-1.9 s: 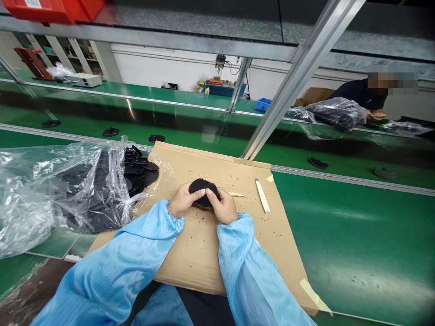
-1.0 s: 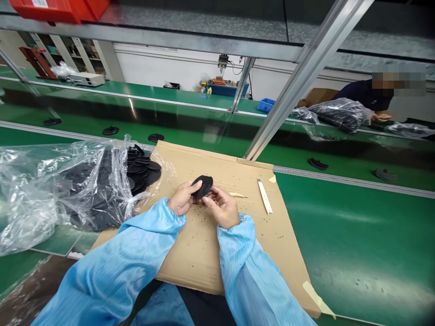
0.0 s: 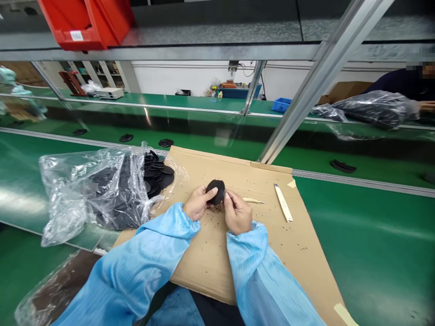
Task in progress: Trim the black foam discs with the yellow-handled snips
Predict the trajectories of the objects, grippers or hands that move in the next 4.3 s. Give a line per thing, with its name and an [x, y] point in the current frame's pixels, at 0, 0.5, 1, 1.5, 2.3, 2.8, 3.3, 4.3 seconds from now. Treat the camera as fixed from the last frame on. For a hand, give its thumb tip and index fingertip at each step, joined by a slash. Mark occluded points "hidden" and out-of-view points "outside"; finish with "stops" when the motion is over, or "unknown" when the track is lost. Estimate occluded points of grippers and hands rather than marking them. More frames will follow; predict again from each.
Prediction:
black curved piece with foam pad: [215, 191] [214, 154] [208, 150] stops
left hand: [218, 189]/[216, 189] [218, 156]/[218, 149] [226, 188]/[224, 183] [220, 200]/[218, 196] [217, 197]/[216, 196] [213, 192]/[216, 191] [215, 194]/[216, 194] [217, 202]/[212, 199]
right hand: [226, 194]/[222, 189] [226, 194]/[219, 191] [224, 197]/[217, 198] [217, 200]/[213, 200] [214, 202]/[214, 199] unknown

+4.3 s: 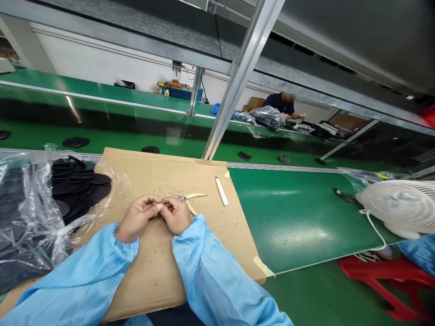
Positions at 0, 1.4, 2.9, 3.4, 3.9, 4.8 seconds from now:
left hand: [163, 205]/[159, 202] [162, 203]/[153, 210] [162, 204]/[147, 212] stops
right hand: [160, 206]/[158, 205] [156, 208]/[157, 215] [155, 210]/[158, 216] [155, 211]/[160, 217] [155, 211]/[161, 217] [151, 214]/[159, 217]

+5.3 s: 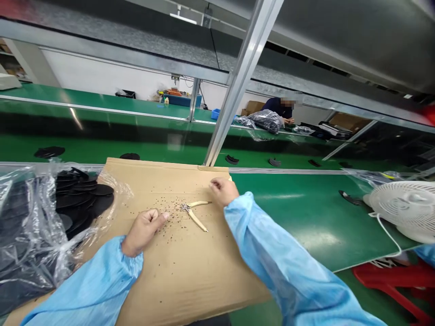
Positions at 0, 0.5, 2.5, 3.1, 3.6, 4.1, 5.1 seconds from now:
black curved plastic piece: [232, 159] [232, 159] [147, 207] [148, 210] [149, 210] [149, 209] [153, 218]
yellow-handled snips: [192, 210] [192, 210] [188, 201] [175, 214] [175, 215] [177, 213] [170, 224]
left hand: [168, 213]/[153, 225] [171, 215]/[153, 226] [149, 202]/[152, 199] [157, 204]/[155, 205] [158, 204]/[155, 206] [157, 203]/[155, 201] [157, 209]/[161, 200]
right hand: [212, 186]/[210, 184] [233, 169]/[237, 163] [185, 206]/[184, 196] [173, 217]/[172, 205] [174, 216]/[171, 207] [177, 214]/[173, 207] [166, 227]/[162, 216]

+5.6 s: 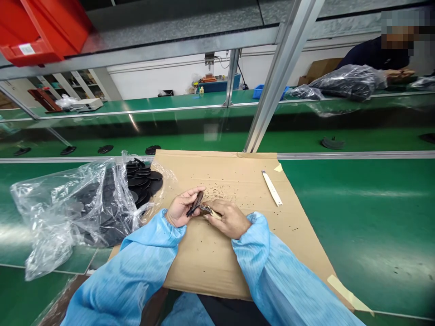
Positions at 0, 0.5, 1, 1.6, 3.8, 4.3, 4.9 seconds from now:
black curved plastic piece: [195, 203] [195, 205] [196, 207] [195, 206] hidden [194, 187] [200, 194]
yellow-handled snips: [211, 211] [211, 213] [212, 216] [212, 214] [228, 195] stops
right hand: [206, 215]/[201, 209] [207, 218]/[199, 212] [208, 219]/[201, 215] [207, 219]/[200, 213] [142, 198]/[141, 198] unknown

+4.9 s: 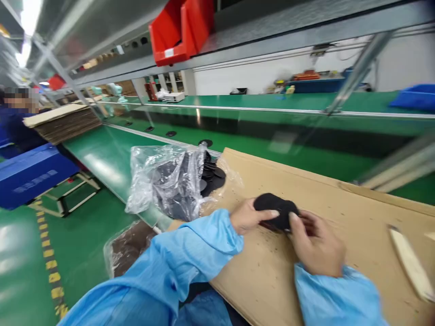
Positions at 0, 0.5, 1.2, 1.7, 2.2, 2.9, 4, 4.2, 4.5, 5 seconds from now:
black curved plastic piece: [274, 216] [265, 213] [266, 222] [266, 222] [269, 223] [270, 223] [270, 212] [269, 211] [264, 210] [258, 143]
black oval foam disc: [276, 209] [266, 208] [266, 219] [266, 219] [269, 220] [270, 219] [270, 211] [269, 210] [264, 209] [258, 143]
left hand: [281, 215]/[279, 203] [281, 216]/[280, 207] [286, 225]/[285, 221] [287, 225]/[285, 218] [288, 226]/[287, 219] [288, 226]/[287, 218] [283, 214]/[282, 219] [283, 214]/[280, 219] [281, 213]/[279, 215] [274, 154]/[267, 142]
right hand: [289, 215]/[294, 210] [287, 219]/[287, 219] [287, 223]/[285, 240] [288, 223]/[286, 238] [288, 223]/[290, 240] [287, 222]/[289, 239] [289, 225]/[280, 218] [289, 225]/[279, 217] [289, 224]/[279, 215] [297, 224]/[290, 214]

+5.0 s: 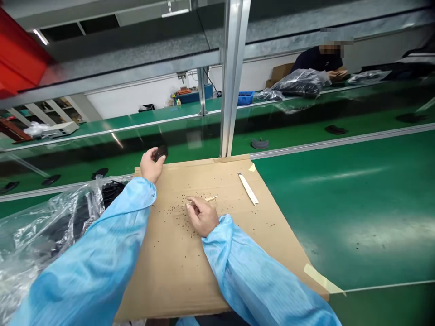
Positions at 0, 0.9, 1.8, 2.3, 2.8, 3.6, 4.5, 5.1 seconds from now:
black curved plastic piece: [160, 152] [156, 164] stops
black oval foam disc: [160, 152] [156, 164] stops
black curved plastic piece: [260, 144] [260, 144] [258, 147] [229, 167] [163, 205] [167, 204] [162, 204] [168, 207]
yellow-handled snips: [209, 199] [209, 199] [209, 199] [209, 199] [194, 210] [196, 206] [197, 207] [194, 212]
left hand: [165, 159]/[157, 152] [189, 205]/[187, 203] [188, 203]/[189, 204] [182, 202]/[180, 199] [176, 201]/[175, 197] [177, 201]/[175, 200] [173, 197]/[170, 197] [173, 196]/[173, 196]
right hand: [189, 205]/[185, 200] [217, 177]/[213, 175] [259, 151]/[261, 148] [235, 177]/[238, 170] [195, 213]/[196, 196] [192, 212]/[195, 198] [194, 210]/[194, 202] [190, 218]/[190, 206]

